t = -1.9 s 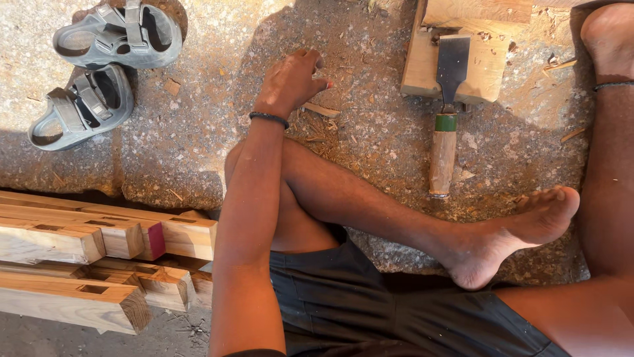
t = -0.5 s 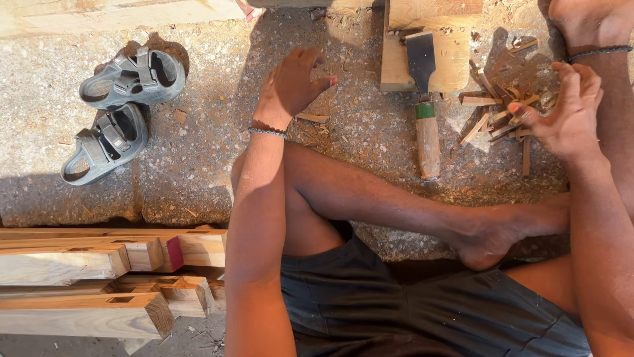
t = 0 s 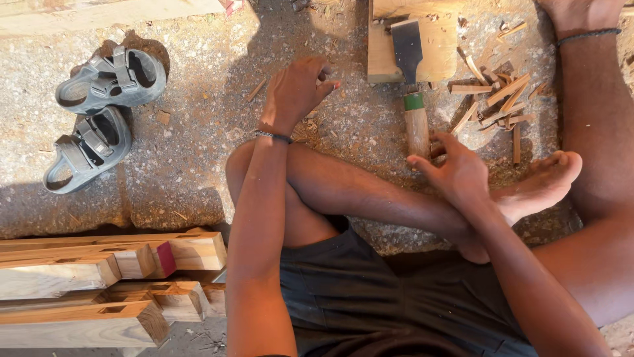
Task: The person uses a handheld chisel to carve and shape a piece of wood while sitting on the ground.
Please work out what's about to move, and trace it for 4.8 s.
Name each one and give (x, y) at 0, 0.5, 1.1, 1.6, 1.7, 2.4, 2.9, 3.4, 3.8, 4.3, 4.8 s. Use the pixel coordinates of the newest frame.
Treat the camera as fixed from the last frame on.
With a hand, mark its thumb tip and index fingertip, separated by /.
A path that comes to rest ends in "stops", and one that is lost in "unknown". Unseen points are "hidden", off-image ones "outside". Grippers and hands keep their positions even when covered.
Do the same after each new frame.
wide chisel with wooden handle and green collar: (414, 100) (411, 109) (410, 106) (403, 111) (409, 115) (470, 94) (376, 104) (524, 89) (490, 98) (448, 108) (445, 112)
small thin wooden strip: hidden hidden hidden (501, 117) (484, 93) (370, 4) (347, 2) (394, 32) (396, 42) (399, 54) (396, 57)
left hand: (337, 87)/(326, 75) (347, 70)/(335, 71) (513, 102)/(503, 102) (490, 110)/(497, 100) (471, 87)/(477, 78) (360, 23)/(353, 11) (343, 17)/(331, 6) (385, 33)/(384, 22) (390, 49)/(405, 46) (388, 64)/(393, 41) (392, 90)/(392, 59)
right hand: (418, 157)/(443, 135) (408, 158)/(428, 144) (405, 160)/(430, 151) (412, 163)/(429, 153) (419, 160)/(434, 149) (454, 147)/(484, 113) (382, 143)/(401, 106) (504, 138)/(535, 111) (470, 151)/(502, 122) (442, 155)/(464, 130) (451, 154)/(457, 140)

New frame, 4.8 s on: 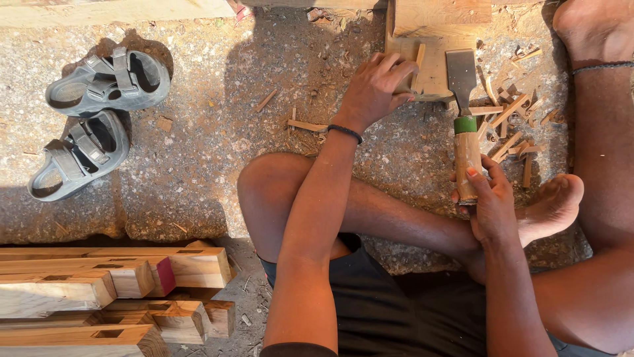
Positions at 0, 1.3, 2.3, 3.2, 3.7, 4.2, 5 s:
wide chisel with wooden handle and green collar: (465, 125) (457, 129) (465, 144) (490, 179) (451, 161) stops
small thin wooden strip: (418, 66) (431, 57) hidden (437, 59) stops
left hand: (410, 99)/(413, 68) (437, 85)/(419, 48) (466, 91)/(455, 35) (582, 150)/(550, 144) (513, 125)/(499, 121) (509, 122)/(504, 110) (513, 127)/(507, 116)
right hand: (471, 168)/(474, 153) (453, 170)/(461, 154) (466, 194)/(485, 168) (485, 208)/(506, 177) (458, 202)/(472, 177) (460, 195)/(468, 174) (460, 196)/(469, 175)

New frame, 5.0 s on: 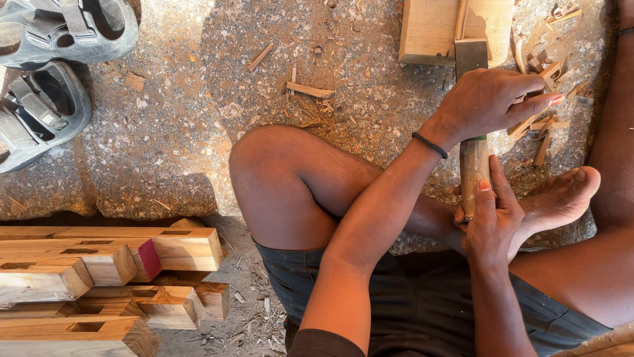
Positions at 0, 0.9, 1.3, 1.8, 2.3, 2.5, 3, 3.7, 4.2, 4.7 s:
wide chisel with wooden handle and green collar: (474, 137) (470, 122) (467, 102) (474, 62) (487, 113) (479, 119) (468, 113) (464, 92) (491, 56) (518, 111)
left hand: (550, 106)/(540, 92) (538, 75)/(528, 72) (543, 45)/(535, 35) (556, 3)/outside (581, 73)/(549, 71) (563, 82)/(531, 83) (554, 67)/(519, 75) (558, 43)/(517, 39) outside/(420, 2) (457, 38)/outside
right hand: (483, 182)/(491, 157) (474, 170)/(485, 146) (469, 146)/(482, 123) (464, 124)/(480, 101) (493, 161)/(501, 136) (487, 169)/(494, 144) (479, 161)/(487, 137) (453, 120)/(471, 92) (505, 110)/(513, 82) (520, 162)/(528, 140)

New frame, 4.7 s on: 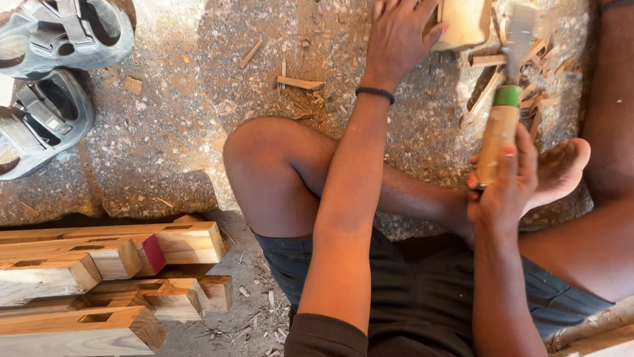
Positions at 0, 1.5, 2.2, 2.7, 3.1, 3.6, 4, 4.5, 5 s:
wide chisel with wooden handle and green collar: (507, 96) (470, 109) (455, 106) (445, 81) (448, 59) (467, 120) (467, 111) (463, 108) (463, 108)
small thin wooden strip: (440, 12) hidden hidden hidden hidden (420, 9) stops
right hand: (511, 147)/(519, 124) (476, 156)/(486, 134) (466, 153)/(475, 130) (444, 123)/(461, 100) (455, 109)/(466, 85) (478, 164)/(488, 137) (481, 159)/(489, 133) (478, 155)/(486, 129) (477, 155)/(485, 131)

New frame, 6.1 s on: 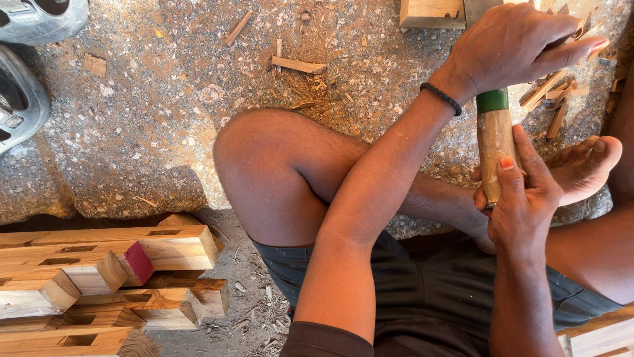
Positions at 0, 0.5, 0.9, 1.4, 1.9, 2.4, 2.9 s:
wide chisel with wooden handle and green collar: (492, 100) (479, 86) (474, 42) (486, 61) (500, 104) stops
left hand: (584, 57)/(558, 49) (584, 37)/(554, 36) unknown
right hand: (508, 161)/(517, 130) (477, 146)/(499, 112) (463, 103)/(487, 73) (489, 122)/(499, 90) (520, 167)/(525, 130) stops

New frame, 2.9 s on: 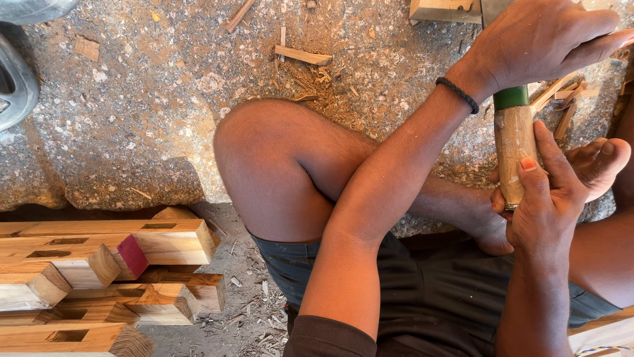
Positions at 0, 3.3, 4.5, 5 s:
wide chisel with wooden handle and green collar: (511, 97) (502, 102) (491, 103) (491, 32)
right hand: (528, 164)/(537, 127) (511, 157)/(520, 135) (505, 157)/(510, 138) (479, 107)/(496, 96)

